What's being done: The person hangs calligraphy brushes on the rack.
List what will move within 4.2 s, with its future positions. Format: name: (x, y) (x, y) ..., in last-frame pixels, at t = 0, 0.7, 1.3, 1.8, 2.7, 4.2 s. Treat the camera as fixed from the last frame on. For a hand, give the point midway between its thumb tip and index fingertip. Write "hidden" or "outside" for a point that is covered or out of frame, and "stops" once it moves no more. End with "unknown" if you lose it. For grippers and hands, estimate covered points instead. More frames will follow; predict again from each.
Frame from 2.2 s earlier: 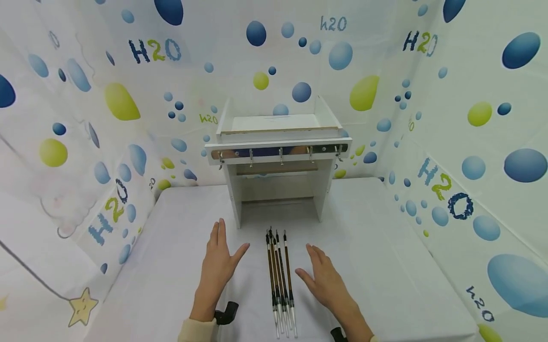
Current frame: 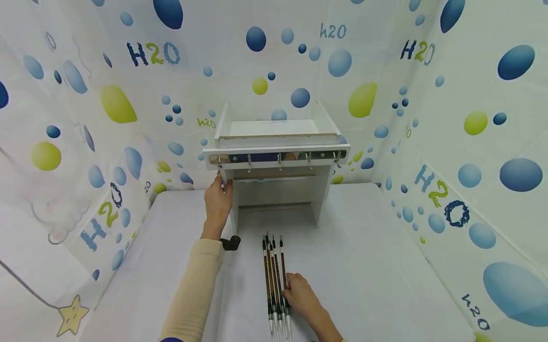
reddish-brown calligraphy brush: (285, 282) (285, 284) (292, 270) (305, 243) (330, 221) (332, 217)
right hand: (278, 285) (278, 288) (286, 273) (299, 251) (324, 229) (325, 226)

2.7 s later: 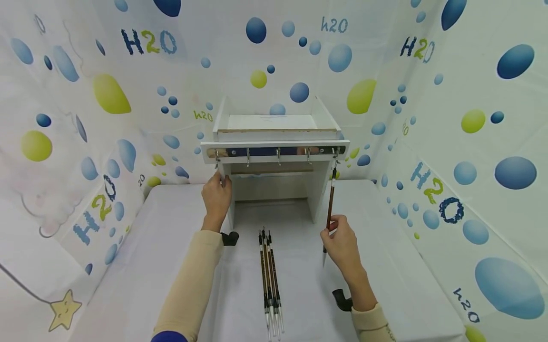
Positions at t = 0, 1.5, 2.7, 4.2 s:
reddish-brown calligraphy brush: (329, 217) (330, 213) (328, 209) (327, 203)
right hand: (322, 224) (323, 222) (320, 218) (319, 209)

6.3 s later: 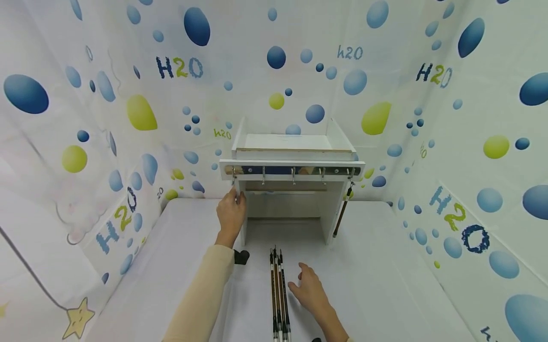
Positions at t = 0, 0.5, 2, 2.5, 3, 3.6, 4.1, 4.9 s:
black calligraphy brush: (284, 294) (284, 294) (287, 289) (292, 280) (296, 270) (299, 263) (303, 256) (312, 244)
right hand: (288, 274) (282, 285) (281, 291) (286, 279) (290, 269) (292, 262) (297, 258) (306, 247)

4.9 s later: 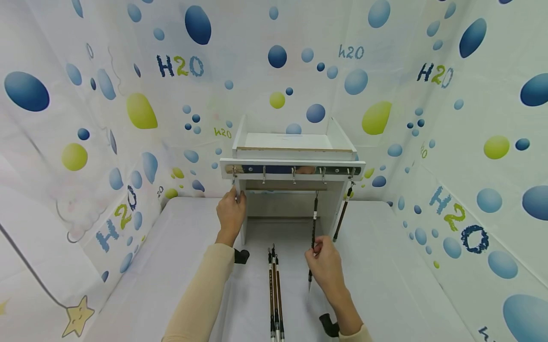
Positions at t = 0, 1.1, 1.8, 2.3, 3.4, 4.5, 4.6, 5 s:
black calligraphy brush: (313, 243) (319, 233) stops
right hand: (306, 246) (312, 237) stops

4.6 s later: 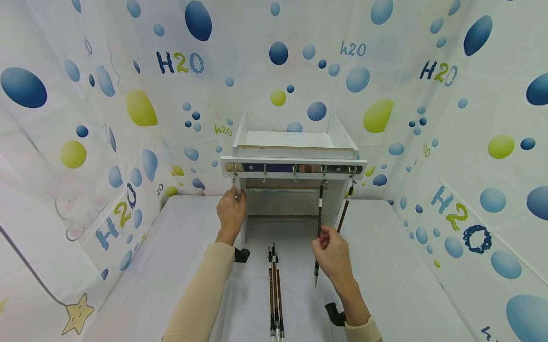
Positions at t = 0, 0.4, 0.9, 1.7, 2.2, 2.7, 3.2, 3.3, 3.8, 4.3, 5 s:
black calligraphy brush: (319, 231) (320, 230) (320, 225) (318, 217) stops
right hand: (312, 235) (312, 236) (312, 232) (311, 223) (310, 223) (309, 224) (298, 236) (295, 239) (283, 260) (276, 275) (275, 290)

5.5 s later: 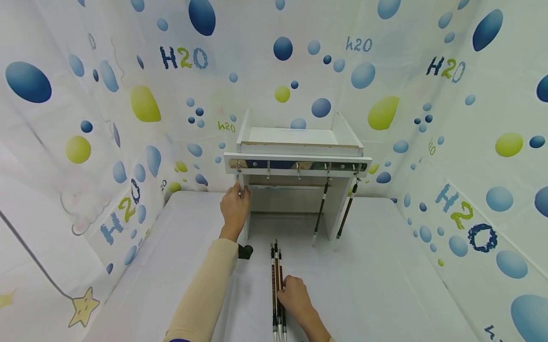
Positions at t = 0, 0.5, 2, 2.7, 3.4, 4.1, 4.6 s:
brown calligraphy brush: (282, 291) (282, 290) (296, 269) (299, 251) (298, 236) (297, 229) (298, 228)
right hand: (276, 291) (276, 292) (288, 259) (293, 246) (293, 235) (292, 228) (292, 225)

